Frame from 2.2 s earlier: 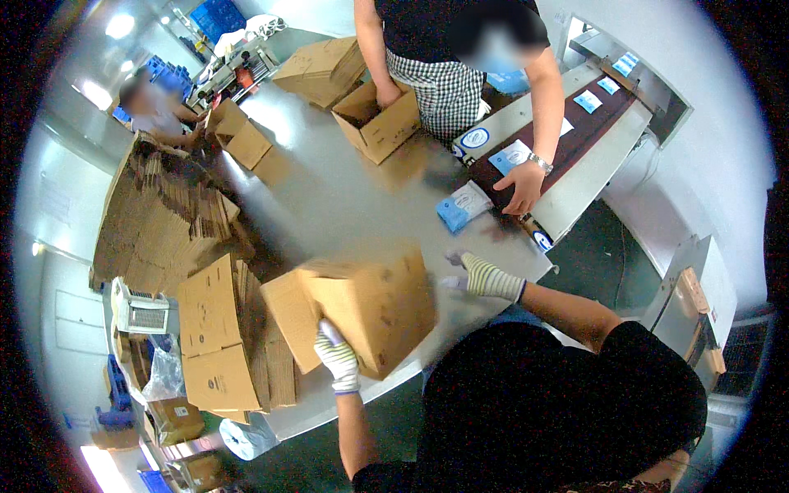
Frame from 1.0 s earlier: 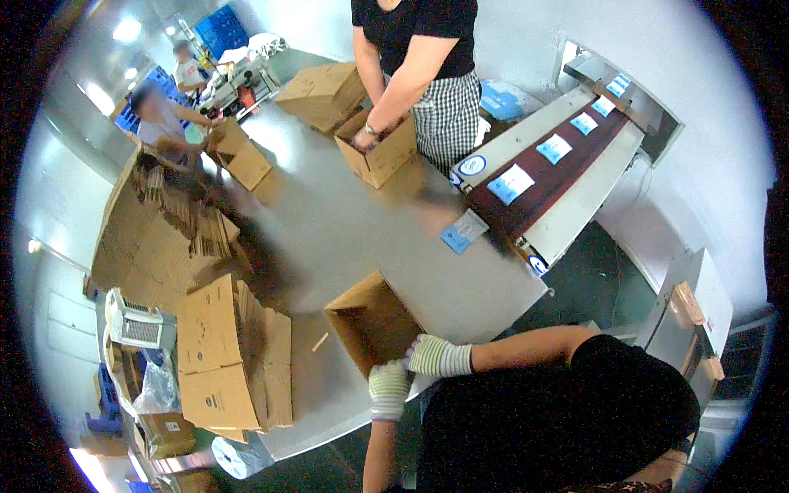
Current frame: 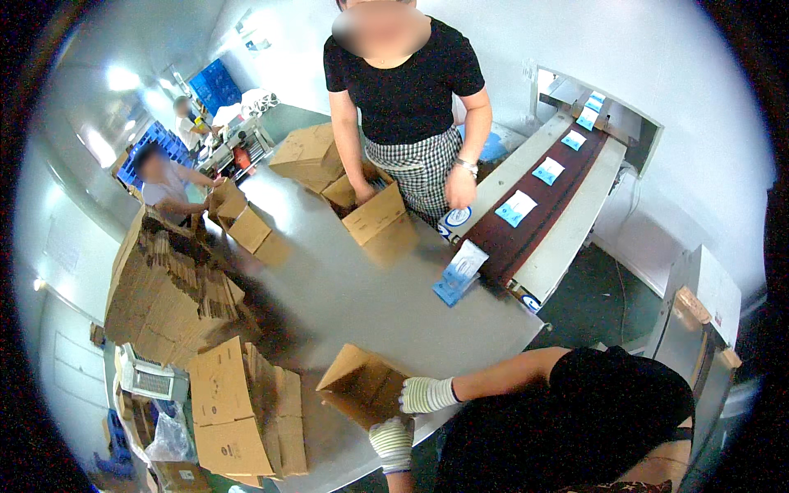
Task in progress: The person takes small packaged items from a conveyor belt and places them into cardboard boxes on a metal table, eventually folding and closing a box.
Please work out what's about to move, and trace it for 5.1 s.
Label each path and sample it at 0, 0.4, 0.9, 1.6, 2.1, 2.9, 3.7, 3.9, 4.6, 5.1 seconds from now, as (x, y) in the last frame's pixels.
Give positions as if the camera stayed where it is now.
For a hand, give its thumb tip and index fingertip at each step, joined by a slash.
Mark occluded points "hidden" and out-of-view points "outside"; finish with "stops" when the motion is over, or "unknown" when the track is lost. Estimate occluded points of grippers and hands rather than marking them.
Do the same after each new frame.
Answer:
bunch of blue and white packets: hidden hidden hidden hidden (452, 279) (452, 279) (452, 279) (452, 279) (453, 285) (458, 340)
right hand: (412, 409)/(412, 405) (410, 410)/(412, 405) (411, 408)/(413, 405) (401, 408)/(403, 404) (398, 406)/(400, 400) (395, 404)/(397, 400) (403, 381)/(396, 370) (434, 357)/(430, 347) (456, 284)/(444, 276) (464, 353)/(454, 335)

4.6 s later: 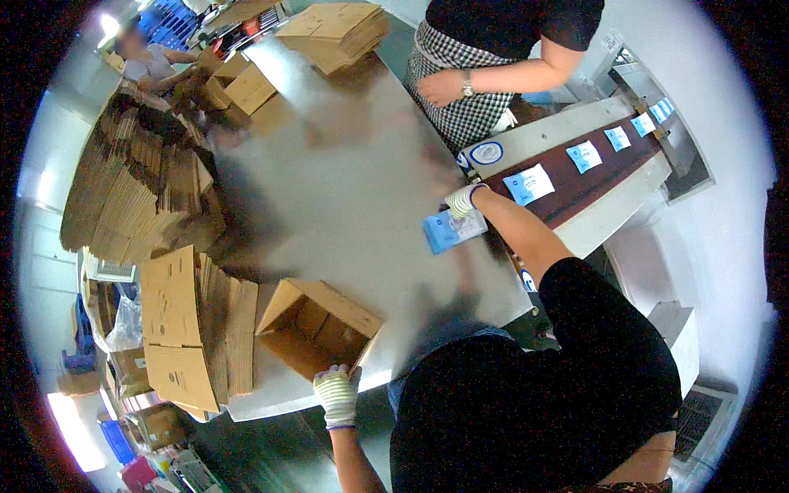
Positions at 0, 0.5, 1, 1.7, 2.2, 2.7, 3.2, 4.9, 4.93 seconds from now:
brown cardboard box: (318, 328) (318, 326) (323, 313) (332, 324) (326, 325) (318, 323) (315, 321) (330, 333) (327, 335)
bunch of blue and white packets: (454, 228) (442, 296) (349, 352) (359, 337) stops
bunch of blue and white packets: hidden (463, 233) (463, 233) (463, 233) (463, 233) (450, 231) (453, 245) (330, 330) (330, 330)
left hand: (359, 371)/(345, 373) (361, 366)/(349, 369) (371, 358)/(362, 353) (377, 373)/(373, 373) (368, 366)/(360, 365) (359, 368)/(351, 365) (359, 367)/(351, 365) (368, 368)/(367, 371) (368, 368)/(366, 372)
right hand: (457, 227)/(446, 212) (444, 311)/(438, 287) (347, 353)/(340, 342) (360, 354)/(350, 343) (404, 341)/(395, 328) (453, 221)/(448, 211) (458, 246)/(455, 235) (419, 329)/(404, 309) (420, 327)/(405, 307)

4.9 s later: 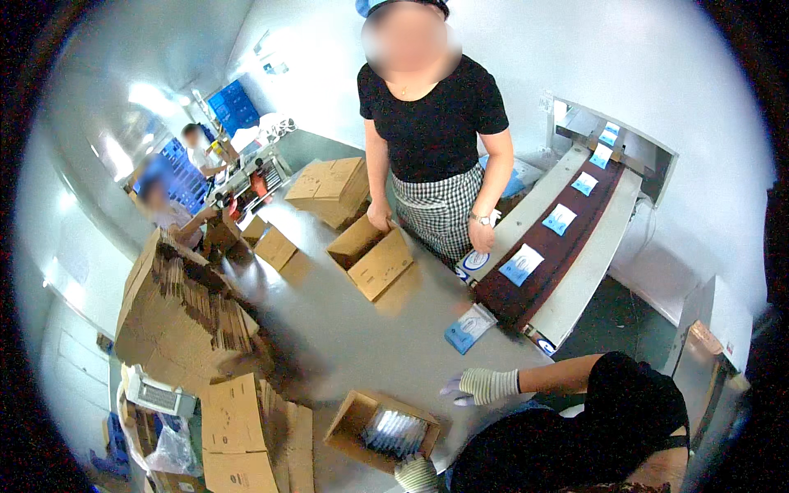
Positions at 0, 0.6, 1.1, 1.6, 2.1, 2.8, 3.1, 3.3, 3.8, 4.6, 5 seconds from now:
brown cardboard box: (381, 434) (384, 433) (383, 439) (380, 432) (381, 433) (363, 437) (386, 433) (381, 433) (393, 425) (256, 268) (256, 268)
brown cardboard box: (234, 444) (234, 444) (234, 444) (234, 444) (234, 444) (234, 444) (234, 444) (234, 444) (234, 444) (232, 448) (281, 451)
bunch of blue and white packets: (470, 328) (470, 328) (468, 330) (479, 371) (476, 398) (407, 447) (383, 448) (364, 435) (378, 413) hidden hidden
left hand: (422, 455)/(422, 459) (427, 461)/(421, 462) (429, 459)/(423, 460) (424, 451)/(422, 459) (427, 455)/(421, 456) (433, 451)/(429, 446) (438, 459)/(435, 457) (431, 462)/(427, 460) (416, 466)/(412, 457) outside/(257, 486) outside/(256, 487)
right hand: (457, 408)/(442, 396) (478, 360)/(472, 352) (475, 310)/(470, 306) (482, 380)/(475, 367) (480, 401)/(478, 393) (420, 448)/(402, 452) (386, 439)/(368, 437) (364, 430)/(353, 422) (440, 453)/(439, 448) (391, 433)/(379, 420) (363, 376)/(372, 351)

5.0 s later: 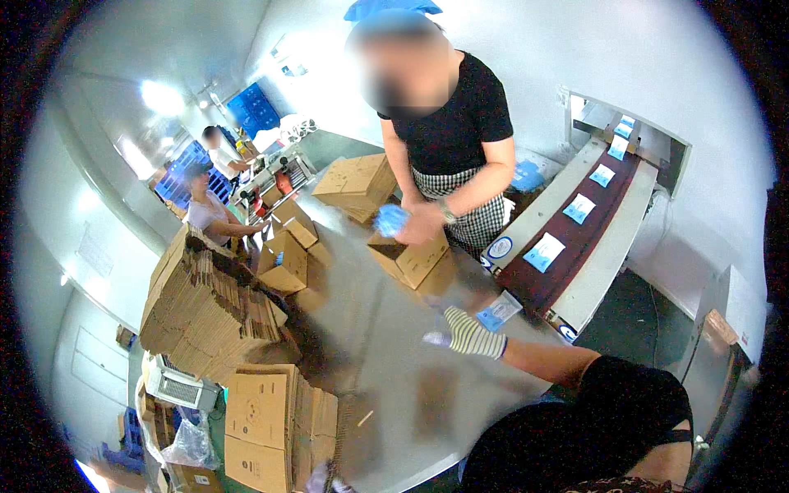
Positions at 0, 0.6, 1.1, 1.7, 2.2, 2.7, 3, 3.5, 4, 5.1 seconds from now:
brown cardboard box: (336, 433) (437, 415) (476, 401) (482, 400) (443, 376) (460, 413) (446, 407) (432, 400) (428, 404) (427, 406)
left hand: (337, 478)/(324, 468) (381, 468)/(384, 467) (489, 432)/(480, 437) (495, 403)/(487, 398) (429, 428)/(413, 421) (427, 467)/(410, 453) (473, 446)/(466, 445) (467, 442)/(461, 443) (474, 437)/(462, 441) (475, 435)/(464, 441)
right hand: (430, 339)/(437, 316) (457, 357)/(462, 339) (478, 390)/(470, 364) (484, 370)/(479, 356) (484, 364)/(474, 329) (484, 419)/(478, 416) (484, 405)/(472, 397) (485, 416)/(488, 414) (477, 416)/(480, 413) (478, 417)/(482, 413)

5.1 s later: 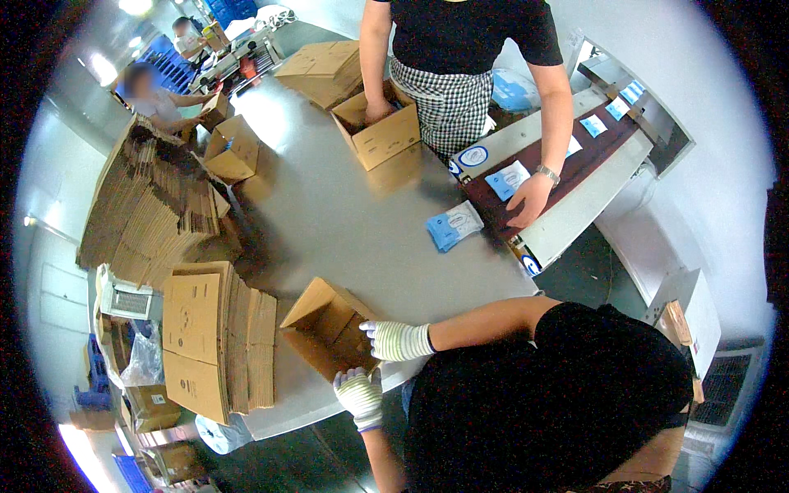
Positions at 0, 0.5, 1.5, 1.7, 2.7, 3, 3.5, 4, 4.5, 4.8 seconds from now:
brown cardboard box: (330, 330) (334, 329) (330, 329) (331, 328) (340, 332) (342, 334) (336, 332) (339, 326) (346, 316) (347, 319)
bunch of blue and white packets: hidden hidden (456, 224) (456, 224) (456, 224) (456, 224) (448, 227) (452, 272) (396, 294) (368, 340)
left hand: (375, 372)/(363, 375) (379, 371)/(367, 375) (378, 371)/(366, 375) (378, 371)/(366, 375) (378, 368)/(368, 373) (381, 369)/(372, 375) (375, 367)/(365, 371) (378, 361)/(367, 367) (391, 359)/(384, 358) (401, 365)/(397, 362)
right hand: (381, 353)/(386, 349) (384, 352)/(388, 349) (382, 352)/(387, 349) (382, 351)/(385, 348) (406, 317)/(400, 302) (442, 258)/(444, 247) (449, 214)/(441, 205) (454, 288)/(459, 275) (400, 318)/(383, 301) (373, 341)/(346, 329)

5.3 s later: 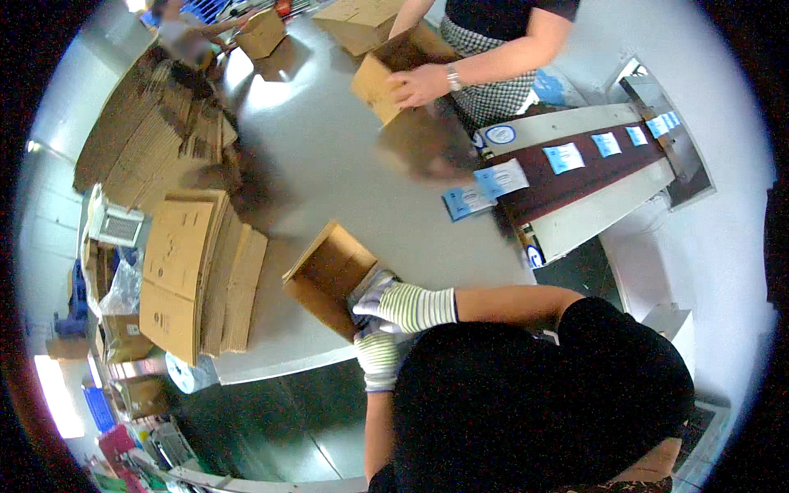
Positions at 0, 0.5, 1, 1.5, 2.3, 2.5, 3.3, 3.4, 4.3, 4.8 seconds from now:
bunch of blue and white packets: (469, 200) (469, 200) (468, 197) (468, 206) (387, 275) (338, 296) (357, 276) stops
bunch of blue and white packets: hidden hidden hidden hidden (469, 198) (469, 198) (469, 198) (469, 198) (464, 204) (454, 232)
left hand: (390, 335)/(383, 327) (388, 330)/(380, 327) (387, 332)/(381, 331) (387, 330)/(380, 327) (393, 330)/(389, 328) (396, 331)/(392, 329) (390, 328)/(384, 323) (389, 326)/(384, 321) (385, 316)/(379, 320) (386, 326)/(380, 328)
right hand: (379, 327)/(358, 310) (425, 286)/(411, 269) (466, 195)/(462, 182) (468, 203)/(468, 197) (398, 298)/(382, 280) (351, 290)/(328, 273) (426, 274)/(417, 242) (440, 264)/(432, 236) (472, 178)/(472, 173) (452, 229)/(454, 227)

